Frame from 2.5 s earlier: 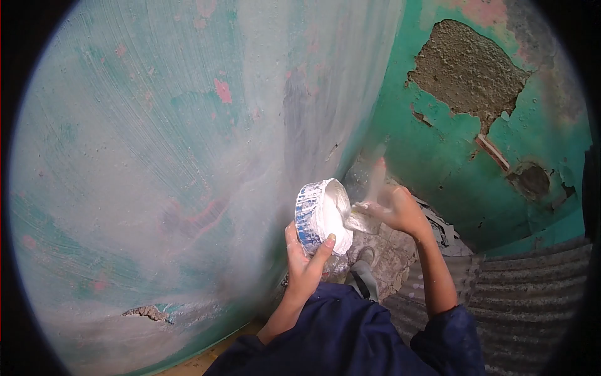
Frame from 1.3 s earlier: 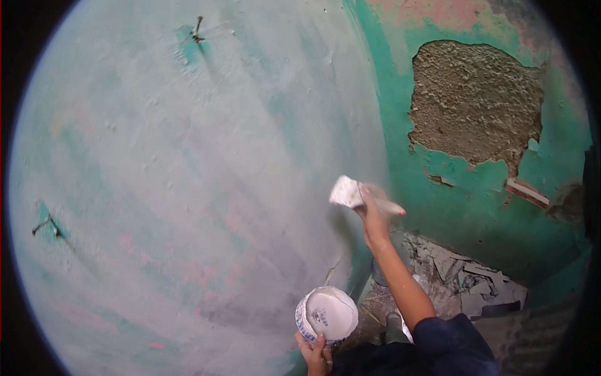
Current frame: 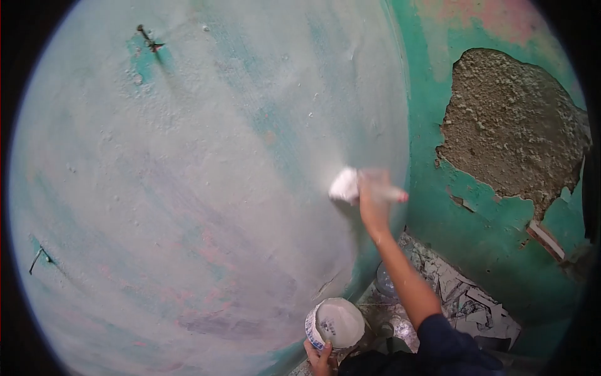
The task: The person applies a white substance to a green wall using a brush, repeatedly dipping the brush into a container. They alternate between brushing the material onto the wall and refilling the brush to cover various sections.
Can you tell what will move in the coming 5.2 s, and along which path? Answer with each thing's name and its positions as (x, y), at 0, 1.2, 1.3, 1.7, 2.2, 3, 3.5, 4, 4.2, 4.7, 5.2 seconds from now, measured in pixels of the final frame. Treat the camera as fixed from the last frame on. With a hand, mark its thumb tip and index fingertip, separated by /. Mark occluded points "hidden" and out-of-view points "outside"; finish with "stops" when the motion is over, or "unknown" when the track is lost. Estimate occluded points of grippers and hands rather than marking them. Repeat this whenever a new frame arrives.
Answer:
white paintbrush with red handle tip: (363, 190) (368, 208) (373, 222) (353, 96) (374, 196) (376, 190) (384, 203) (382, 118) (382, 193) (372, 143) (374, 215)
blue and white paint container: (334, 326) (332, 343) (338, 341) (358, 332) (361, 336) (347, 317) (334, 318) (334, 317) (339, 316) (364, 310) (365, 315)
left hand: (326, 344)/(312, 335) (328, 364)/(314, 355) (339, 364)/(324, 353) (354, 353)/(341, 345) (365, 352)/(355, 345) (337, 334)/(331, 326) (318, 329)/(317, 320) (317, 330)/(314, 321) (324, 330)/(324, 323) (353, 329)/(345, 322) (353, 334)/(348, 328)
right hand: (360, 180)/(365, 175) (371, 199)/(375, 194) (372, 208)/(374, 206) (357, 91)/(359, 91) (370, 191)/(375, 187) (374, 182)/(377, 180) (387, 192)/(388, 189) (383, 113)/(381, 112) (385, 186)/(385, 184) (369, 138)/(373, 135) (372, 206)/(375, 203)

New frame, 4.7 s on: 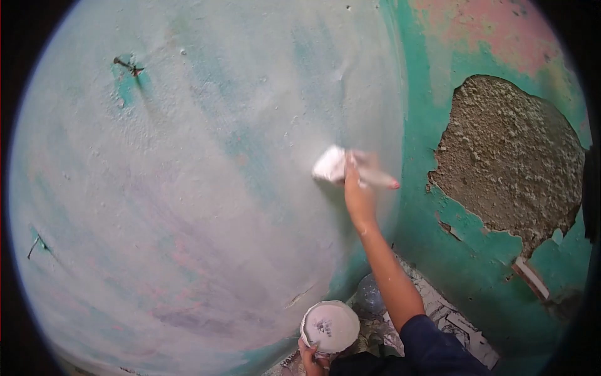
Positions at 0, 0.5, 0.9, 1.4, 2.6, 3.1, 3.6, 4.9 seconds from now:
white paintbrush with red handle tip: (350, 169) (351, 237) (318, 143) (324, 228) (329, 350) (358, 308) (386, 302) (399, 131)
blue and white paint container: (330, 328) (330, 333) (317, 336) (284, 357) (266, 357) (329, 325) (335, 332) (365, 309)
left hand: (316, 345)/(311, 336) (315, 350)/(313, 343) (303, 352)/(299, 342) (267, 348)/(266, 336) outside/(249, 354) (332, 353)/(303, 328) (341, 356)/(312, 336) (368, 331)/(358, 326)
right hand: (348, 164)/(353, 161) (350, 228)/(354, 225) (317, 142)/(321, 134) (322, 216)/(325, 215) (318, 343)/(326, 332) (350, 315)/(350, 305) (383, 302)/(377, 291) (389, 144)/(383, 123)

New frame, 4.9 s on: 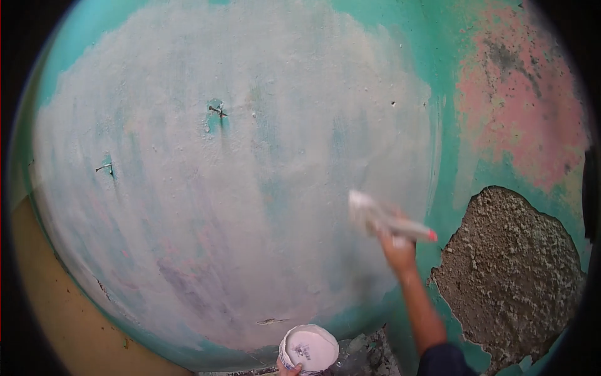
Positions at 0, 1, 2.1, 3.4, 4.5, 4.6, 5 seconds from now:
white paintbrush with red handle tip: (384, 220) (352, 239) (328, 117) (285, 152) (284, 256) (285, 269) (262, 100)
blue and white paint container: (309, 350) (296, 349) (292, 355) hidden (278, 366) stops
left hand: (300, 367)/(297, 361) (293, 363)/(287, 357) (288, 370)/(281, 364) unknown
right hand: (372, 228)/(375, 210) (359, 233)/(348, 225) (331, 132)/(323, 117) (290, 166)/(280, 157) (288, 253)/(275, 247) (290, 265)/(278, 259) (270, 120)/(256, 108)

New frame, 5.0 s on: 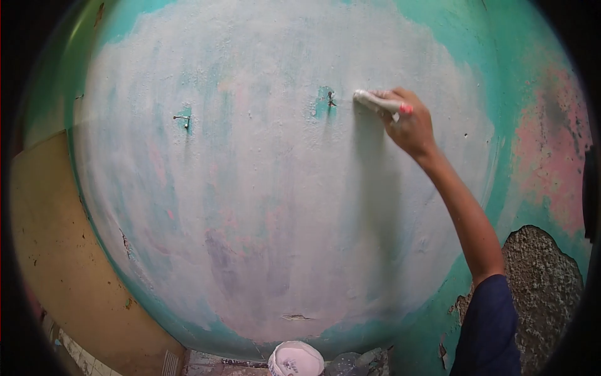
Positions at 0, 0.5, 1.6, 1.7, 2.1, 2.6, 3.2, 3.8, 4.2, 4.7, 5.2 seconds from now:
white paintbrush with red handle tip: (379, 102) (364, 178) (335, 317) (319, 330) (268, 344) (267, 345) (253, 341) (276, 356) (266, 349) (227, 331) (96, 208)
blue and white paint container: (296, 361) (297, 363) (271, 353) (261, 348) (233, 344) (222, 348) (219, 350) (214, 342) (206, 332) (171, 327) (118, 297)
left hand: outside/(284, 368) outside/(288, 374) (262, 372)/(251, 354) (254, 367)/(243, 348) (229, 365)/(219, 344) (220, 366)/(211, 348) (221, 371)/(213, 347) (217, 359)/(208, 342) (206, 349)/(194, 338) (170, 343)/(163, 333) (113, 308)/(115, 303)
right hand: (381, 122)/(373, 108) (368, 182)/(363, 176) (328, 317)/(329, 309) (313, 328)/(314, 320) (260, 344)/(265, 338) (263, 347)/(266, 341) (252, 346)/(257, 343) (271, 351)/(276, 354) (268, 344)/(260, 341) (224, 337)/(222, 324) (95, 213)/(95, 201)

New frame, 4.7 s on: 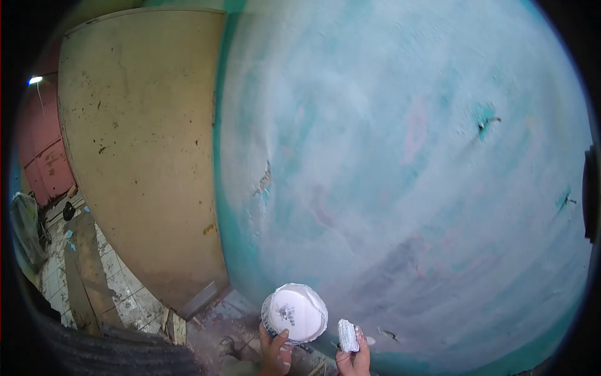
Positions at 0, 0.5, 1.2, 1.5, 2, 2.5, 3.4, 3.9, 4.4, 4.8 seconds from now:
white paintbrush with red handle tip: (353, 337) (276, 130) (235, 62) (246, 17) (222, 99) (223, 86) (218, 81) (219, 89) (226, 50) (215, 151)
blue and white paint container: (294, 315) (219, 239) (214, 228) (211, 222) (209, 224) (211, 234) (218, 246) (219, 249) (219, 259) (212, 255)
left hand: (286, 335)/(273, 314) (205, 249)/(208, 241) (202, 246)/(204, 237) (199, 238)/(203, 235) (198, 236)/(201, 232) (198, 245)/(203, 240) (208, 254)/(211, 249) (210, 254)/(214, 249) (205, 279)/(209, 272) (201, 271)/(205, 261)
right hand: (346, 342)/(350, 327) (269, 137)/(275, 119) (241, 62)/(236, 54) (241, 23)/(246, 20) (222, 92)/(230, 86) (229, 84)/(225, 78) (217, 80)/(225, 82) (225, 89)/(222, 83) (230, 52)/(226, 45) (218, 152)/(219, 148)

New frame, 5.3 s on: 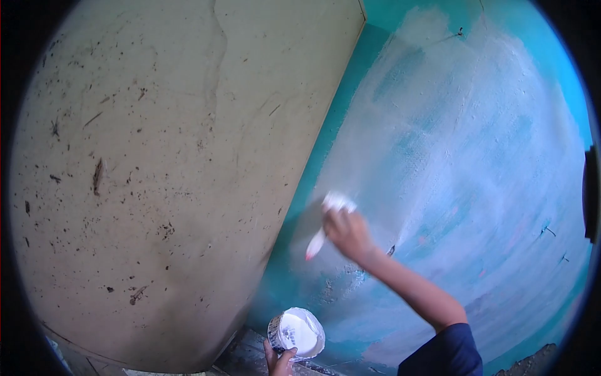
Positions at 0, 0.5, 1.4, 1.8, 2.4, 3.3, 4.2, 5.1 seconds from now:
white paintbrush with red handle tip: (329, 222) (416, 109) (388, 179) (459, 103) (417, 179) (469, 113) (381, 147) (357, 177)
blue and white paint container: (296, 334) (294, 333) (300, 337) (300, 336) (312, 337) (320, 351) (287, 331) (277, 329)
left hand: (289, 360)/(290, 348) (286, 358)/(287, 344) (295, 333)/(292, 322) (296, 331)/(294, 320) (306, 345)/(303, 335) (311, 366)/(309, 357) (274, 341)/(277, 336) (263, 338)/(265, 331)
right hand: (333, 225)/(330, 213) (418, 120)/(411, 100) (396, 180)/(393, 163) (452, 103)/(448, 99) (411, 182)/(410, 176) (468, 119)/(464, 107) (385, 151)/(384, 139) (366, 181)/(355, 166)

